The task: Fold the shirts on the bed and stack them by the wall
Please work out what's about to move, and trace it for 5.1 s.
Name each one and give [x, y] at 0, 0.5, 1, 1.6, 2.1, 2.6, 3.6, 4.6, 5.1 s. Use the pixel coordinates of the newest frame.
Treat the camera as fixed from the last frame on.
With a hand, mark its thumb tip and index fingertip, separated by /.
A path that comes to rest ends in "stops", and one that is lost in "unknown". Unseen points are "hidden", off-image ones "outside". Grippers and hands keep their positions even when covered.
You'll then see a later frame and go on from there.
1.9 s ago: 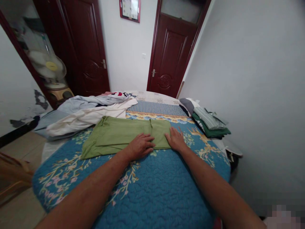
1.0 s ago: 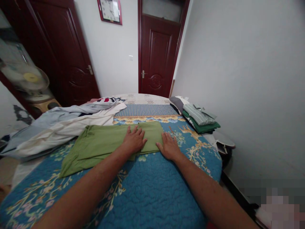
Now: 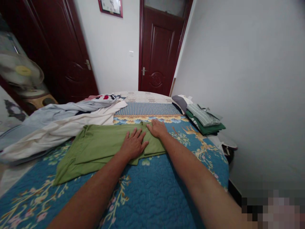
olive green T-shirt: [112, 144] [112, 146] [123, 143] [130, 143] [148, 141] [152, 138] [132, 143] [136, 140] [135, 141]
left hand: [148, 142]/[146, 134] [147, 142]/[146, 133] [115, 136]/[116, 132] [85, 144]/[78, 146] [108, 143]/[106, 140] unknown
right hand: [147, 125]/[152, 120] [160, 142]/[166, 133] unknown

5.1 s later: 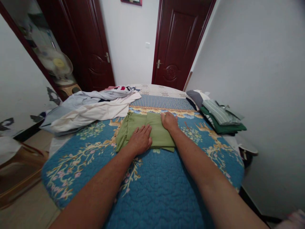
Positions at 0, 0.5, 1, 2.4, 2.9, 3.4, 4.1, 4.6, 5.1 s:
olive green T-shirt: [147, 130] [147, 130] [146, 130] [149, 129] [149, 131] [162, 134] [146, 134] [144, 134] [142, 135]
left hand: [150, 139]/[152, 128] [149, 139]/[152, 128] [160, 124]/[156, 119] [143, 136]/[143, 134] [126, 128]/[124, 132] [137, 133]/[135, 138] [135, 125]/[136, 131] [131, 128]/[132, 125] [131, 129]/[136, 125]
right hand: [162, 114]/[165, 114] [167, 141]/[171, 130] [173, 136]/[172, 130] [174, 134]/[174, 126] [169, 128]/[170, 132] unknown

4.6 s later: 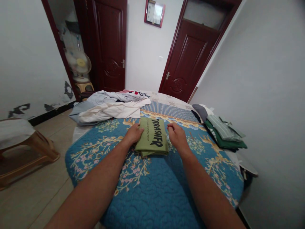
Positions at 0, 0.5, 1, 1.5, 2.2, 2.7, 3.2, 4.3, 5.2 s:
olive green T-shirt: [152, 135] [151, 136] [154, 136] [152, 135] [152, 137] [153, 136] [154, 136] [164, 134] [167, 133]
left hand: [143, 128]/[143, 126] [143, 129]/[147, 127] [154, 136]/[154, 131] [150, 133]/[148, 126] [150, 133]/[149, 126] [150, 134]/[149, 127] [147, 131]/[149, 128] [146, 126]/[145, 123] [151, 136]/[149, 125]
right hand: [169, 127]/[164, 126] [160, 135]/[162, 128] [163, 134]/[164, 131] [154, 136]/[155, 127] [154, 122]/[157, 124] [155, 139]/[159, 131] unknown

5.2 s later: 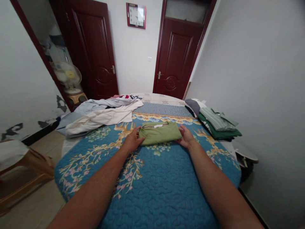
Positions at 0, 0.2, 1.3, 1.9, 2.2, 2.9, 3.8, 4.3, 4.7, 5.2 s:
left hand: [144, 138]/[141, 127] [144, 138]/[141, 127] [147, 129]/[146, 127] [147, 127]/[145, 127] [147, 127]/[145, 126] [146, 125]/[145, 127] [156, 133]/[152, 127] [157, 134]/[155, 126] [157, 135]/[155, 125] [157, 134]/[151, 124]

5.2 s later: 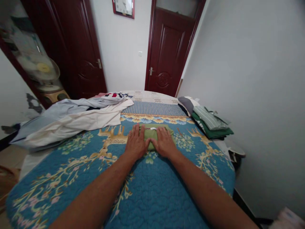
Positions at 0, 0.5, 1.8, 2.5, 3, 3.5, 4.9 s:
olive green T-shirt: [151, 136] [151, 136] [152, 137] [151, 138] [152, 138] hidden [195, 89]
left hand: [149, 139]/[143, 126] [149, 138]/[143, 128] [137, 130]/[134, 130] [141, 134]/[145, 132] [139, 134]/[142, 129] [136, 127]/[135, 125] [141, 130]/[138, 129]
right hand: [152, 139]/[156, 129] [156, 134]/[163, 128] [172, 133]/[171, 139] [169, 135]/[169, 138] [173, 137]/[167, 132] unknown

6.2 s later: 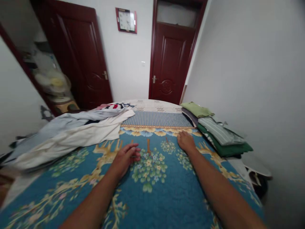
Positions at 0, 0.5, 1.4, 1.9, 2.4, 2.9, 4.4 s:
cream white shirt: [79, 137] [79, 137] [90, 136] [95, 136] [135, 144] [139, 148] [133, 148]
left hand: [137, 148]/[138, 146] [89, 145]/[75, 143] unknown
right hand: [178, 137]/[178, 134] [181, 144]/[183, 140] [182, 144]/[184, 141] [182, 144]/[184, 141] [182, 144]/[183, 141] [178, 144]/[178, 138] [168, 158]/[166, 158]

